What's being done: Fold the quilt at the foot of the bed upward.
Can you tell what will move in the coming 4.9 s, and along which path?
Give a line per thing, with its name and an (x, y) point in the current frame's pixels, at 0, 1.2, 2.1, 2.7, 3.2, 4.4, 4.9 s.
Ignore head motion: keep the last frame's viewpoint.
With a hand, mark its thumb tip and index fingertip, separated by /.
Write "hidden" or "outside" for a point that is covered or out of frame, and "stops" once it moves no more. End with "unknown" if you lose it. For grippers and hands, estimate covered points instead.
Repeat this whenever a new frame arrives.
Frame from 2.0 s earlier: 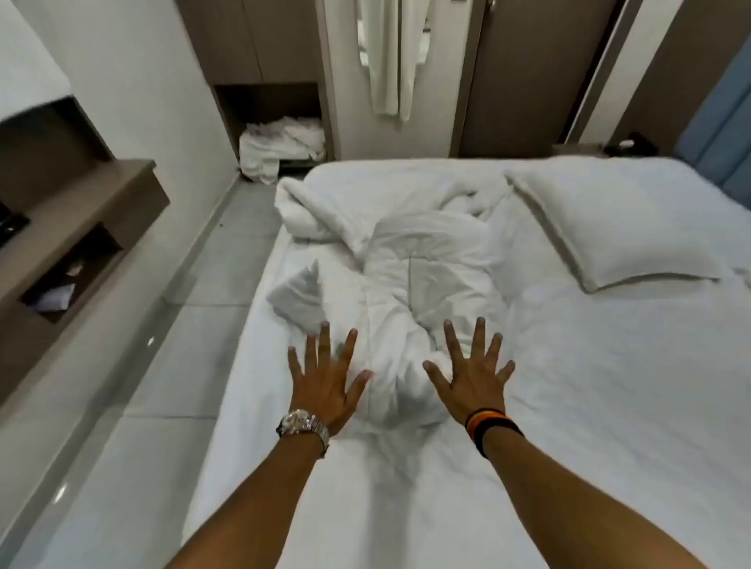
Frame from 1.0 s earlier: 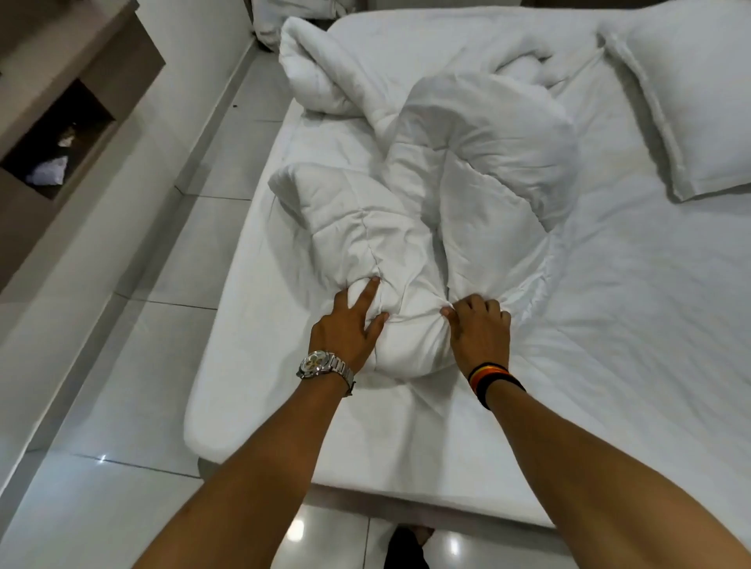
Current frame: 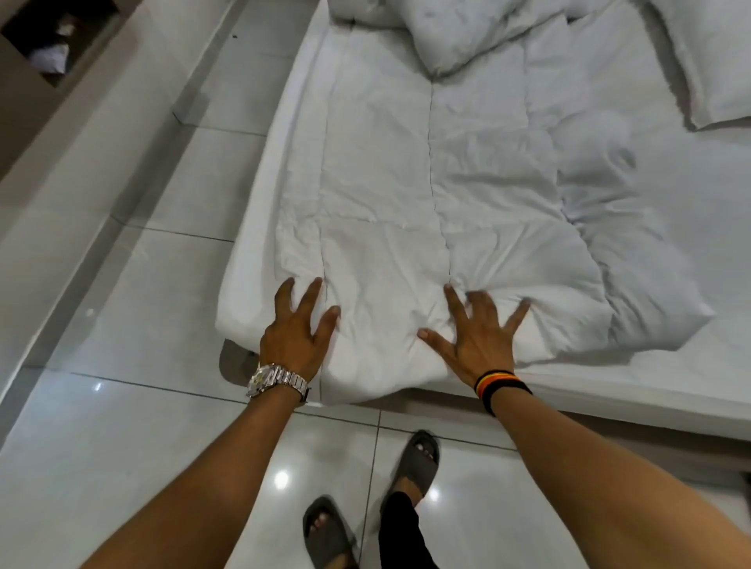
white quilt: (458, 188) (446, 196) (503, 178) (504, 189) (517, 190) (557, 204) (499, 262)
left hand: (334, 308)/(315, 282) (306, 370)/(281, 337) (571, 301)/(552, 272) (585, 274)/(569, 289) (579, 285)/(576, 290) (606, 359)/(585, 321) (553, 422)/(540, 382)
right hand: (423, 329)/(451, 290) (386, 354)/(406, 305) (598, 310)/(651, 266) (619, 312)/(652, 264) (616, 346)/(608, 306) (715, 377)/outside (584, 471)/(635, 414)

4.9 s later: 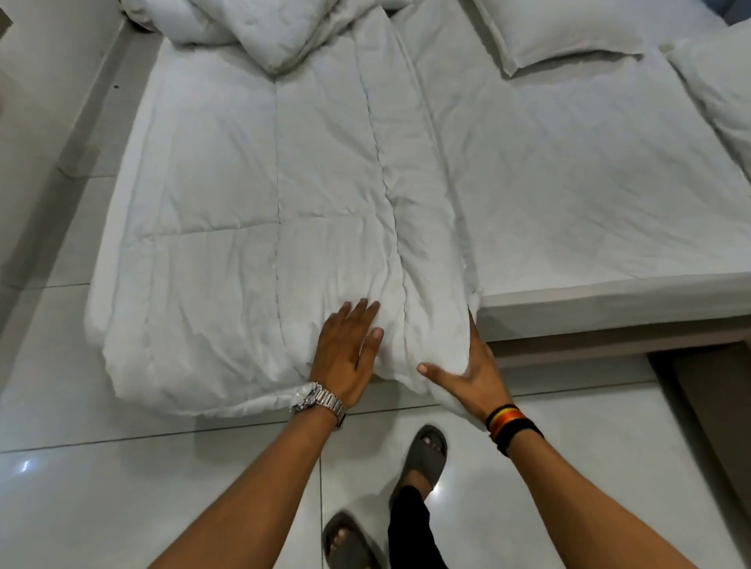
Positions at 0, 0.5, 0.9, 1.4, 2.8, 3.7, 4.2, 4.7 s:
white quilt: (293, 199) (279, 214) (276, 252) (279, 264) (272, 183) (227, 128) (227, 143) (237, 112)
left hand: (375, 327)/(373, 301) (356, 356)/(355, 327) (340, 362)/(338, 330) (292, 424)/(271, 398) (164, 263)/(142, 254) (158, 241)/(156, 220) (133, 147)/(137, 134) (168, 125)/(169, 109)
right hand: (416, 364)/(459, 308) (452, 348)/(461, 348) (417, 395)/(419, 389) (432, 426)/(464, 409) (294, 243)/(310, 205) (176, 193)/(211, 170) (143, 167)/(189, 156) (176, 136)/(216, 132)

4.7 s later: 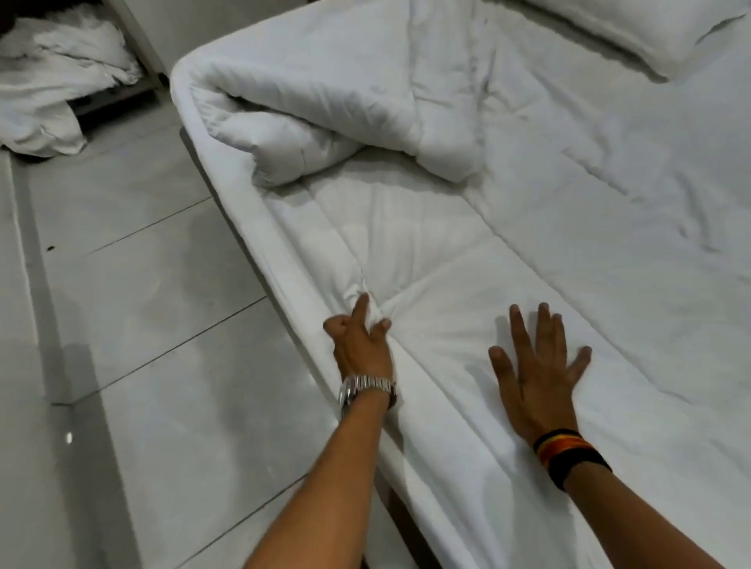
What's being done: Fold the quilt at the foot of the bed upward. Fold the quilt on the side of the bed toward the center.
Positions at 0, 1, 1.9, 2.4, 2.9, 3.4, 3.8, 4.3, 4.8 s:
white quilt: (469, 258) (435, 229) (350, 91) (306, 32) (334, 89) (340, 94) (345, 95) (331, 79) (291, 29)
left hand: (384, 320)/(364, 295) (417, 257)/(404, 226) (308, 63)/(305, 52) outside (328, 99)/(328, 81) (330, 99)/(329, 79) (335, 90)/(335, 73) (322, 88)/(321, 67) (228, 3)/outside
right hand: (500, 350)/(518, 310) (561, 155)/(596, 147) (370, 45)/(409, 38) outside (385, 54)/(416, 37) (395, 58)/(437, 48) (404, 45)/(425, 49) (408, 50)/(437, 48) outside

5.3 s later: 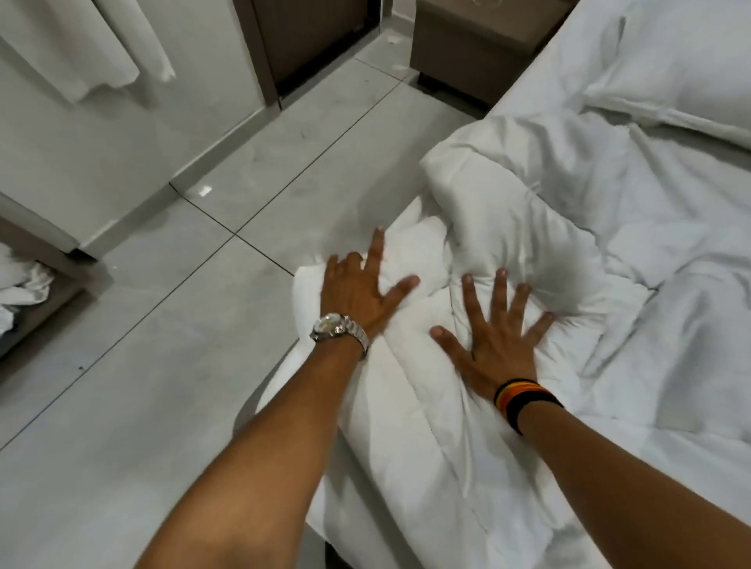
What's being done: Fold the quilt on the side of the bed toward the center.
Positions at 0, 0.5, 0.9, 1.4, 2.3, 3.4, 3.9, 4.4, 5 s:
white quilt: (516, 352) (484, 333) (436, 343) (474, 337) (570, 397) (571, 400) (521, 371) (509, 361) (509, 361)
left hand: (410, 275)/(376, 228) (246, 260)/(215, 203) (264, 285)/(236, 247) (316, 229)/(318, 199) (508, 188)/(515, 168) (345, 312)/(395, 326) (327, 288)/(374, 300) (327, 245)/(378, 252) (356, 200)/(393, 204)
right hand: (439, 327)/(472, 279) (380, 305)/(408, 253) (340, 303)/(375, 264) (351, 243)/(383, 220) (446, 233)/(486, 241) (248, 391)/(244, 468) (235, 364)/(212, 432) (308, 282)/(330, 356) (342, 255)/(375, 311)

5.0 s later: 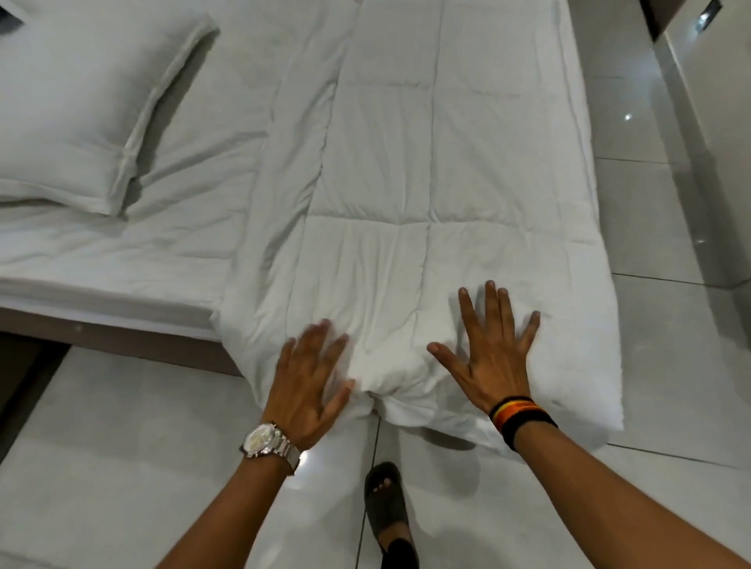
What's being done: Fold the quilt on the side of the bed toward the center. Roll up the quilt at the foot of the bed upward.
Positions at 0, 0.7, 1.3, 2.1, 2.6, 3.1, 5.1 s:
white quilt: (422, 211) (402, 214) (408, 246) (403, 272) (404, 211) (404, 211) (411, 37)
left hand: (347, 377)/(339, 333) (218, 302)/(215, 284) (268, 403)/(228, 401) (253, 358)/(225, 370) (234, 355)/(202, 327) (262, 277)/(251, 249) (229, 72)/(244, 79)
right hand: (434, 342)/(466, 291) (367, 327)/(388, 280) (445, 430)/(495, 408) (515, 420)/(578, 407) (495, 402)/(556, 367) (477, 303)/(516, 276) (704, 21)/(667, 40)

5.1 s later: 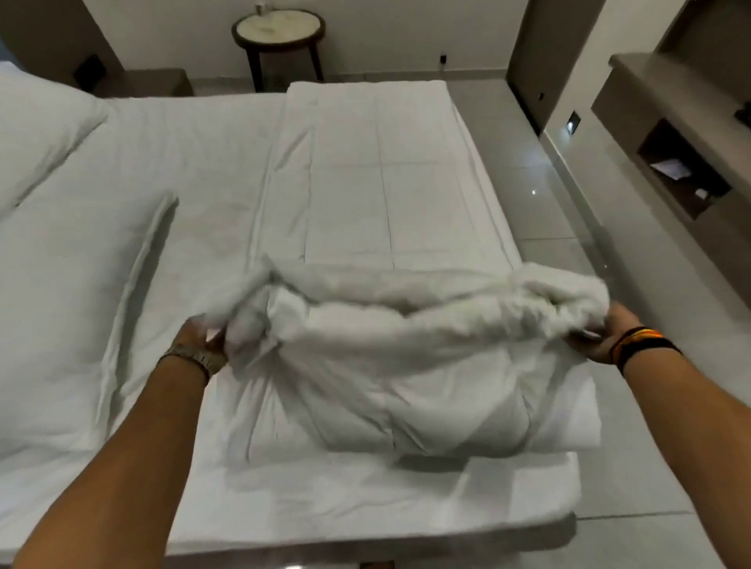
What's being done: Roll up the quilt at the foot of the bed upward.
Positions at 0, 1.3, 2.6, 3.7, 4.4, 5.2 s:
white quilt: (393, 293) (392, 332) (416, 431) (392, 336) (388, 323) (446, 461)
left hand: (222, 312)/(238, 314) (325, 379)/(303, 361) (271, 446)/(235, 474) (347, 451)/(291, 399) (310, 415)/(309, 364) (314, 455)/(266, 465)
right hand: (601, 268)/(577, 269) (466, 388)/(497, 352) (547, 483)/(556, 422) (459, 459)/(494, 391) (472, 398)/(482, 349) (571, 469)/(578, 444)

